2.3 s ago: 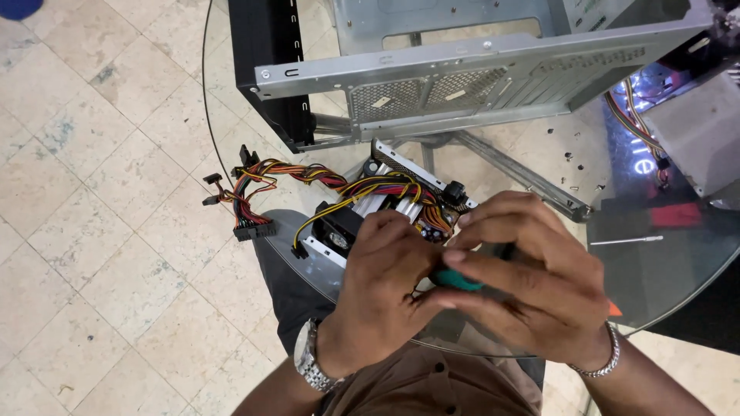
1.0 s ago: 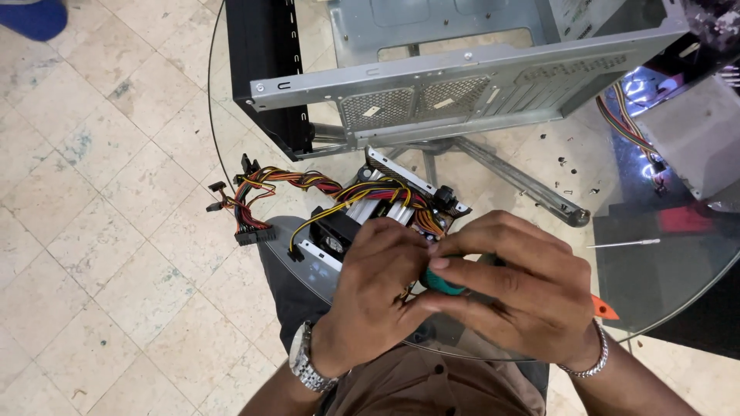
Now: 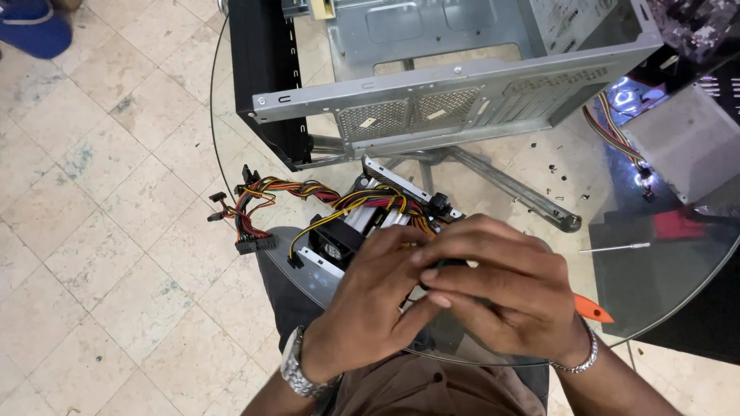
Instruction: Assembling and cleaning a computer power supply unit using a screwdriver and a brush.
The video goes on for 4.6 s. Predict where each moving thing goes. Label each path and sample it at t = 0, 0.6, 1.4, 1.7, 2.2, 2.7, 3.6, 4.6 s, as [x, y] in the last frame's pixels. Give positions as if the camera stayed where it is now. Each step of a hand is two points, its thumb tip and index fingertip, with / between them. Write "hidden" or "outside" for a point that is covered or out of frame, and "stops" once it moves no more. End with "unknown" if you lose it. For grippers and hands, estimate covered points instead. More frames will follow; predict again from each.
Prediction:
green-handled screwdriver: [442, 273] [447, 282] [440, 282] [424, 262] [378, 275] [366, 267] [469, 311] [441, 373]
open power supply unit with coloured cables: [372, 229] [372, 229] [372, 229] [372, 229] [372, 229] [372, 229] [372, 229] [350, 284]
left hand: [448, 294]/[439, 270] [450, 297]/[424, 280] [451, 300]/[453, 258] [435, 282]/[426, 260] [422, 287]/[413, 280] [411, 279]/[400, 260] [464, 335]/[448, 261] [303, 305]/[303, 308]
right hand: [433, 295]/[427, 278] [430, 324]/[421, 280] [459, 293]/[437, 268] [480, 271]/[459, 240] [435, 301]/[429, 281] [542, 206]/[539, 198] [481, 324]/[464, 292] [460, 378]/[435, 324]

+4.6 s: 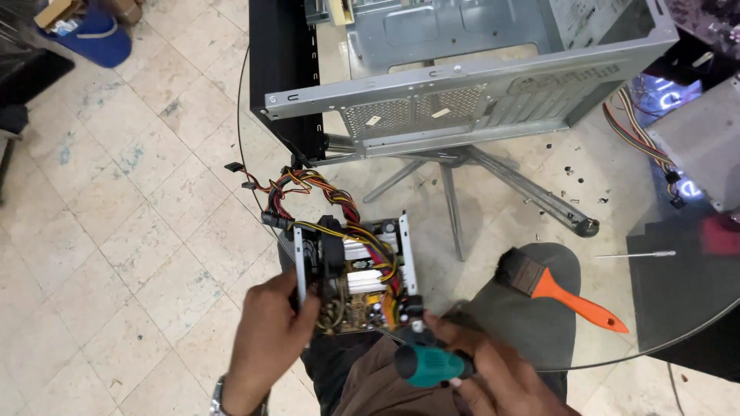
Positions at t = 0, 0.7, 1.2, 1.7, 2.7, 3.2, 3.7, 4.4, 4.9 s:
green-handled screwdriver: [437, 365] [495, 333] [520, 329] [602, 331] [519, 370] [520, 375] [528, 359] [536, 346] [538, 360]
open power supply unit with coloured cables: [356, 275] [382, 285] [405, 272] [385, 265] [369, 267] [370, 265] [376, 246] [391, 238] [390, 238]
left hand: [310, 293]/[311, 295] [356, 233]/[383, 215] [485, 280]/[466, 214] [458, 304]/[462, 246] [401, 352]/[399, 273] [408, 329]/[402, 273] [420, 299]/[417, 257] [432, 288]/[442, 265] [434, 285]/[439, 263]
right hand: [456, 372]/[434, 317] [494, 367]/[500, 328] [520, 358]/[517, 333] [581, 342]/[577, 321] [506, 382]/[493, 337] [518, 397]/[493, 343] [525, 383]/[497, 329] [526, 359]/[514, 312] [534, 385]/[514, 325]

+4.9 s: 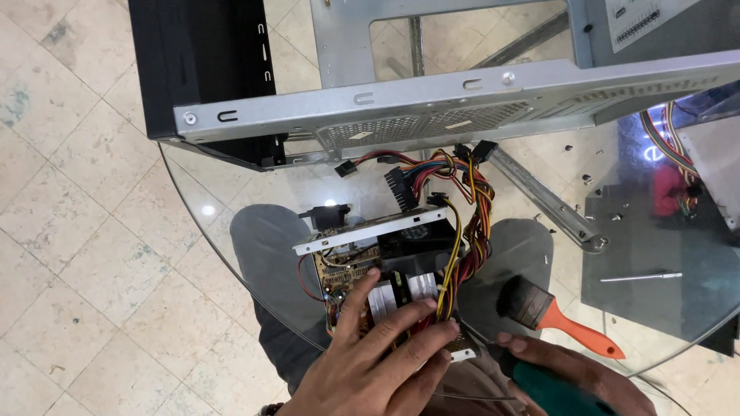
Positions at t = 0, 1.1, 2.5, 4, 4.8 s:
open power supply unit with coloured cables: [386, 289] [385, 288] [379, 305] [385, 303] [386, 301]
left hand: [445, 355]/[452, 328] [445, 356]/[455, 328] outside/[524, 364] [492, 379]/[495, 377] [503, 399]/[526, 356]
right hand: [523, 401]/[506, 340] [528, 415]/[514, 344] [563, 409]/[561, 371] outside/[554, 392] outside/[568, 386]

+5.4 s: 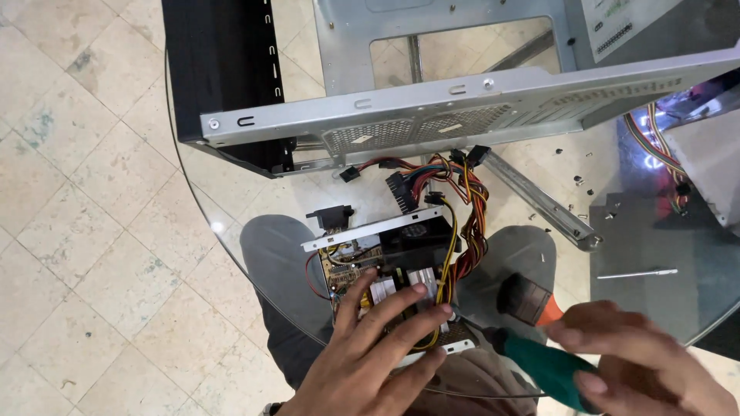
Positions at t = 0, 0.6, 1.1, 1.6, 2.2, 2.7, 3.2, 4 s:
green-handled screwdriver: [526, 354] [521, 358] [529, 349] [535, 353] [600, 362] [643, 374] [703, 391] [674, 383]
left hand: [441, 361]/[448, 345] [446, 341]/[460, 307] [444, 344]/[461, 305] [444, 345]/[461, 306] [445, 344]/[460, 313] [541, 339]/[532, 319] [509, 237]/[501, 261] [548, 296]/[480, 208]
right hand: [585, 384]/[560, 338] [605, 398]/[564, 362] [608, 396]/[561, 343] [610, 381]/[563, 342] [659, 324]/[627, 345] unknown

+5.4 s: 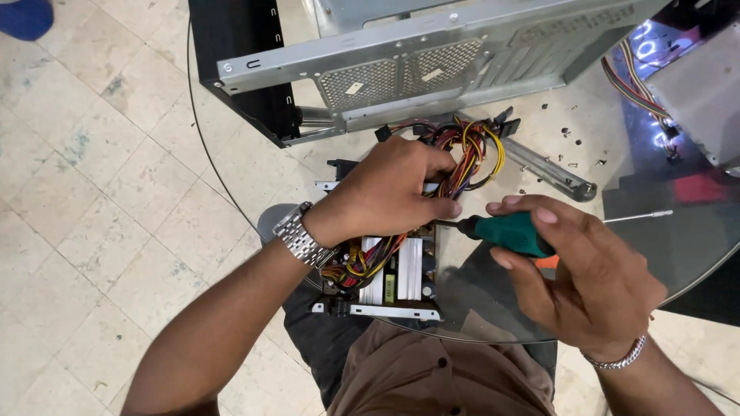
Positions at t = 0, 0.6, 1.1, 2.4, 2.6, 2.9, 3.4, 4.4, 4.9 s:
green-handled screwdriver: [495, 230] [477, 230] [478, 218] [466, 219] [468, 217] [472, 214] [478, 207] [479, 211] [480, 205]
left hand: [463, 212]/[434, 206] [466, 215]/[420, 193] [467, 206]/[421, 195] [471, 243]/[487, 161] [478, 243]/[490, 163] [488, 229]/[492, 162] [495, 239]/[488, 144] [495, 241]/[491, 126] [489, 232]/[483, 131]
right hand: [501, 247]/[535, 214] [481, 249]/[513, 213] [448, 226]/[516, 193] [473, 242]/[471, 203] [475, 244]/[474, 207] [473, 231]/[478, 206] [470, 236]/[484, 176] [464, 237]/[471, 178] [479, 232]/[485, 171]

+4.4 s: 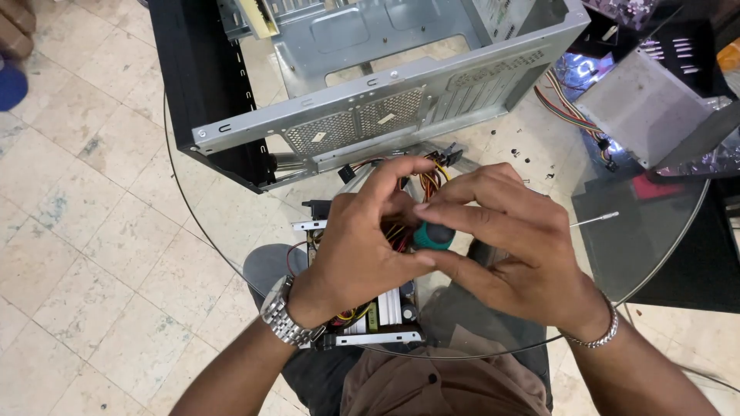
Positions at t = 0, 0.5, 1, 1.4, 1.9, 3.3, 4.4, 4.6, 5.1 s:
green-handled screwdriver: [432, 236] [433, 231] [438, 222] [432, 226] [452, 218] [530, 239] stops
left hand: [452, 261]/[433, 162] [446, 253]/[426, 166] [450, 247]/[423, 168] [459, 254]/[433, 185] [446, 257]/[426, 188] [431, 243]/[449, 176] [402, 207]/[397, 146] stops
right hand: [420, 261]/[417, 210] [432, 255]/[428, 203] [437, 247]/[435, 194] [437, 253]/[443, 189] [452, 243]/[459, 184] [554, 261]/[578, 238] [514, 272]/[517, 266] [437, 259]/[433, 254] [426, 259]/[421, 264]

